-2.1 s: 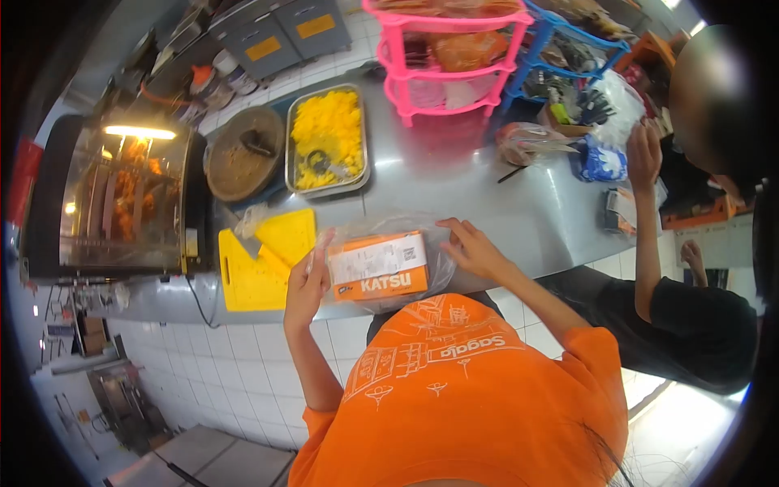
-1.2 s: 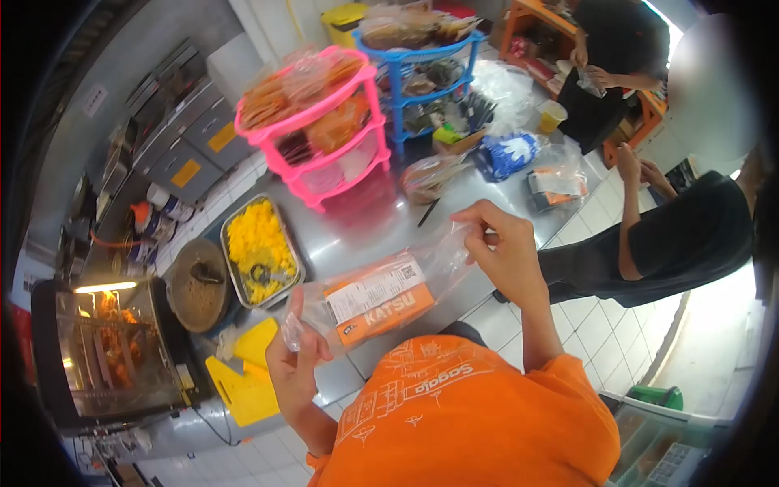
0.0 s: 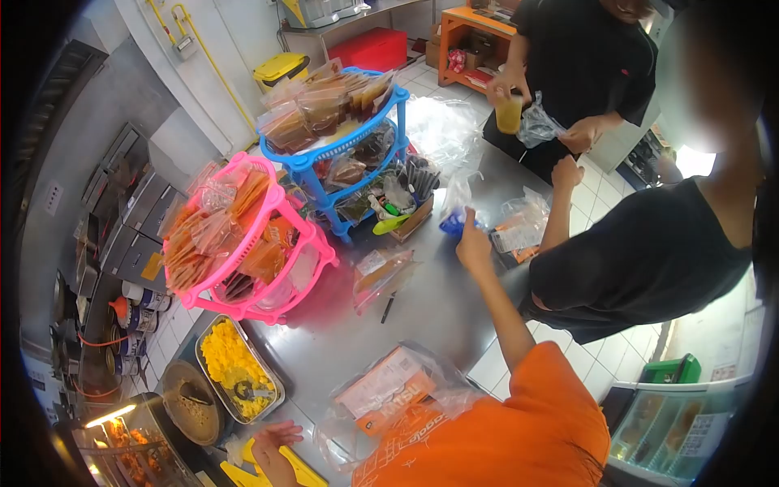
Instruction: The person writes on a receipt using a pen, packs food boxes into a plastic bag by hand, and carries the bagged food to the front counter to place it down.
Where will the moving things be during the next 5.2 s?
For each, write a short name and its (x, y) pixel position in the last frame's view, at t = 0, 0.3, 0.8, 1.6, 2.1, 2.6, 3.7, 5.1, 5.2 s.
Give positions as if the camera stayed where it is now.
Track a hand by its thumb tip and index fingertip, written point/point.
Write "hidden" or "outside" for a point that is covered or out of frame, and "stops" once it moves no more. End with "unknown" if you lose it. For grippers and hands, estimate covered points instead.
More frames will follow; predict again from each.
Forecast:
blue pack of disposable gloves: (458, 217) (437, 311) (445, 310) (446, 309) (442, 340) (532, 426) (345, 449) (328, 432) (330, 429)
left hand: (263, 432)/(287, 425) (253, 444)/(284, 432) (250, 471)/(277, 454) (242, 457)/(254, 456) (332, 477)/(315, 452) (498, 420)/(509, 411) (300, 469)/(266, 451) (377, 443)/(318, 424) (373, 436)/(325, 423)
right hand: (463, 246)/(470, 210) (444, 335)/(437, 297) (447, 268)/(447, 263) (444, 289)/(455, 259) (473, 344)/(484, 325) (544, 468)/(556, 467) (450, 475)/(456, 486) (366, 463)/(369, 461) (367, 469)/(372, 463)

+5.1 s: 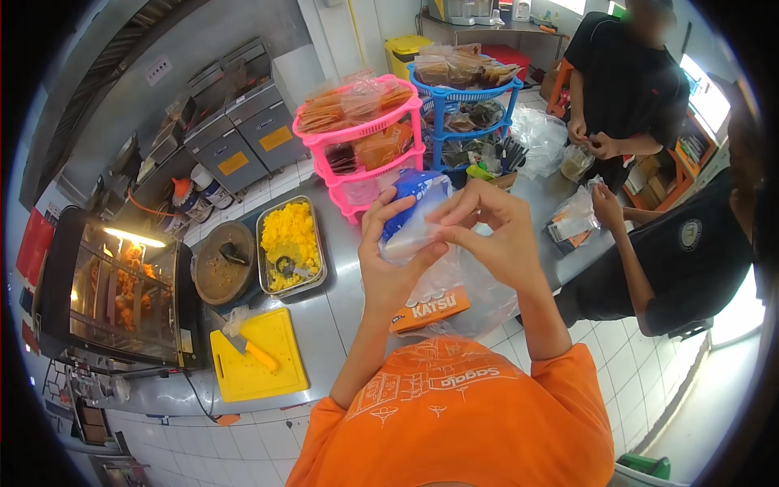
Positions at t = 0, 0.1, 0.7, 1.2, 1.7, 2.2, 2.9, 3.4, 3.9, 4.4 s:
orange KATSU food boxes in a clear plastic bag: (428, 300) (428, 300) (428, 300) (428, 300) (428, 300) (428, 300) (421, 294) (413, 292) stops
blue pack of disposable gloves: (414, 213) (415, 214) (303, 222) (386, 200) (380, 206) stops
clear disposable plastic glove: (441, 222) (434, 231) (536, 298) (515, 328) (539, 226) (410, 178) (420, 273) hidden hidden hidden
left hand: (444, 244)/(410, 203) (440, 244)/(412, 210) (310, 232)/(304, 212) (379, 203)/(387, 180) (374, 197)/(353, 191) (400, 257)/(365, 172) (373, 286)/(385, 262) (357, 285)/(359, 273) (342, 268)/(348, 279) (437, 265)/(424, 248)
right hand: (441, 229)/(447, 222) (441, 231)/(449, 224) (578, 230)/(563, 227) (531, 319)/(534, 307) (546, 220)/(541, 209) (430, 203)/(428, 182) (397, 274)/(401, 276) (407, 299)/(391, 278) (470, 303)/(462, 282) (434, 282)/(418, 232)

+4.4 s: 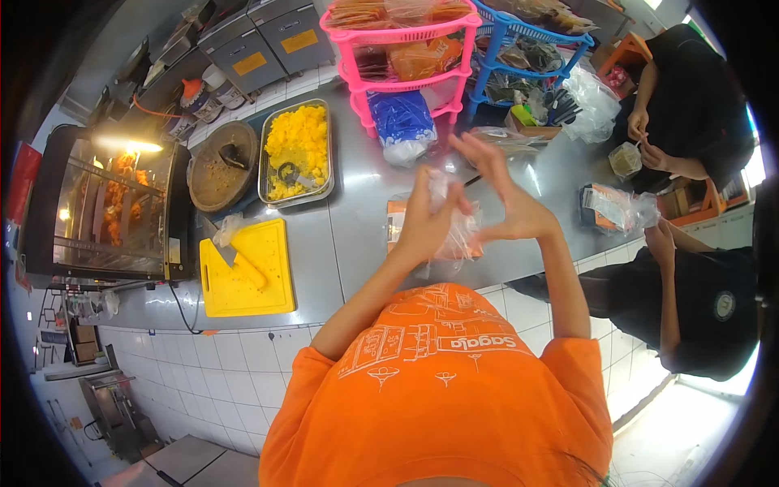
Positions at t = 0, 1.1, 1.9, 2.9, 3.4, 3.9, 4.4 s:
orange KATSU food boxes in a clear plastic bag: (433, 229) (427, 232) (384, 212) (391, 204) (390, 202) (389, 203) (387, 212)
thin black plastic utensil: (472, 180) (472, 180) (472, 180) (573, 130) (566, 113) (553, 108) hidden
left hand: (467, 207)/(455, 183) (446, 258)/(452, 206) (386, 200)/(395, 179) (401, 187)/(403, 175) (401, 184)/(402, 173) (398, 185)/(402, 174) (396, 204)/(409, 185)
right hand: (461, 227)/(456, 164) (464, 199)/(440, 179) (532, 186)/(519, 193) (582, 132)/(586, 127) (560, 118)/(567, 112) (543, 119)/(544, 110) (557, 109)/(556, 93)

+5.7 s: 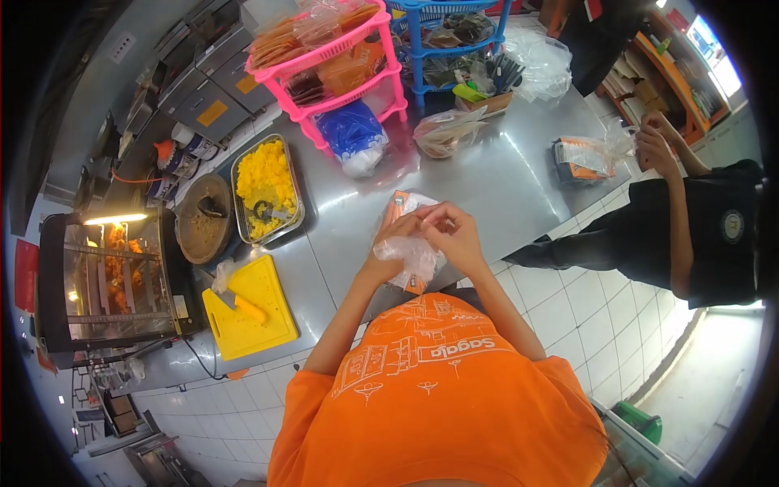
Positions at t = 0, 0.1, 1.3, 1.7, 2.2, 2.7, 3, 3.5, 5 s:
orange KATSU food boxes in a clear plastic bag: (408, 241) (409, 242) (404, 240) (405, 238) (405, 239) (405, 239) (403, 240) (405, 240) (717, 322)
left hand: (423, 242)/(431, 223) (424, 240)/(428, 218) (404, 250)/(398, 241) (403, 250)/(395, 247) (402, 252)/(395, 247) (401, 255)/(396, 251) (401, 248)/(394, 243) (405, 246)/(394, 239) (715, 331)/(715, 322)
right hand: (425, 230)/(428, 225) (430, 225)/(434, 219) (409, 244)/(414, 216) (413, 233)/(435, 208) (410, 243)/(414, 216) (409, 241)/(417, 207) (411, 236)/(417, 202) (427, 245)/(444, 218) (718, 329)/(723, 324)

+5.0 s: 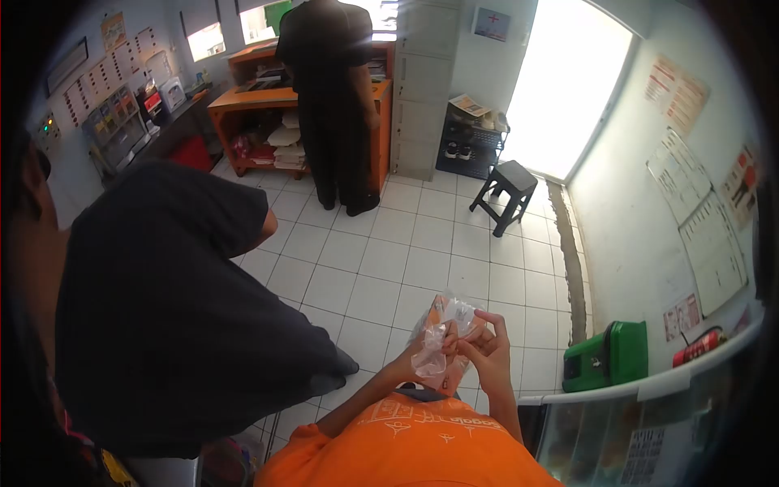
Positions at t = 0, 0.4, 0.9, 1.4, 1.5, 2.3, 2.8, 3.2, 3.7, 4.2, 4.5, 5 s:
orange KATSU food boxes in a clear plastic bag: (441, 342) (412, 224) (297, 163) (259, 132) (262, 125) (283, 80) (278, 81) (252, 86) (238, 91) (252, 87) stops
left hand: (451, 355)/(440, 343) (419, 204)/(408, 194) (295, 147)/(286, 144) (268, 109)/(264, 104) (267, 105)/(264, 98) (218, 112)/(217, 111) (254, 91)/(255, 93) (248, 83)/(256, 75) (235, 84)/(238, 81) (250, 84)/(256, 78) (246, 85)/(252, 78) (241, 83)/(244, 87)
right hand: (457, 345)/(472, 318) (421, 194)/(423, 186) (309, 135)/(302, 127) (263, 130)/(264, 119) (263, 123)/(264, 112) (283, 76)/(288, 70) (280, 77)/(286, 73) (251, 78)/(257, 70) (236, 83)/(242, 76) (248, 83)/(256, 78) (240, 80)/(251, 81) (243, 82)/(246, 77)

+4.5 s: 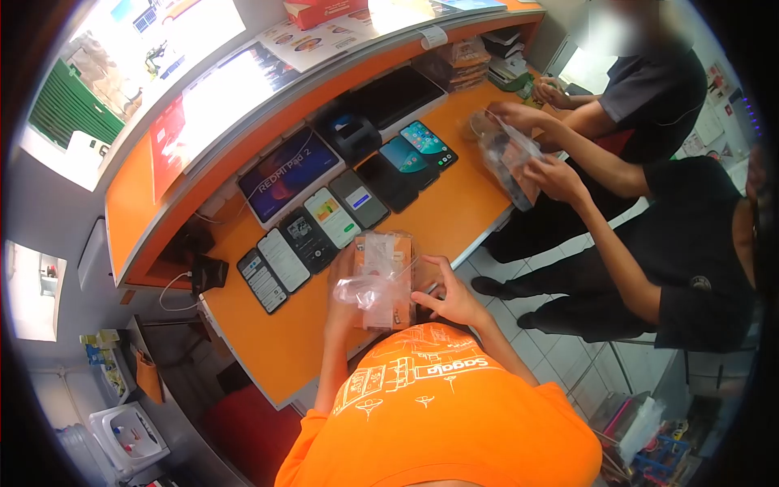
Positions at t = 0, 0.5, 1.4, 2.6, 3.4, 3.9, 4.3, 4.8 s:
orange KATSU food boxes in a clear plastic bag: (382, 281) (378, 280) (527, 63) (499, 65) (499, 65) hidden hidden hidden
left hand: (377, 279)/(354, 245) (351, 293)/(348, 286) (385, 253)/(379, 257) (395, 243)/(355, 208) (402, 265)/(362, 235) (460, 450)/(462, 451) (540, 405)/(533, 401) (547, 417)/(544, 410)
right hand: (413, 300)/(424, 260) (379, 288)/(364, 265) (548, 43)/(543, 46) (515, 139)/(518, 117) (466, 130)/(479, 111) outside unknown

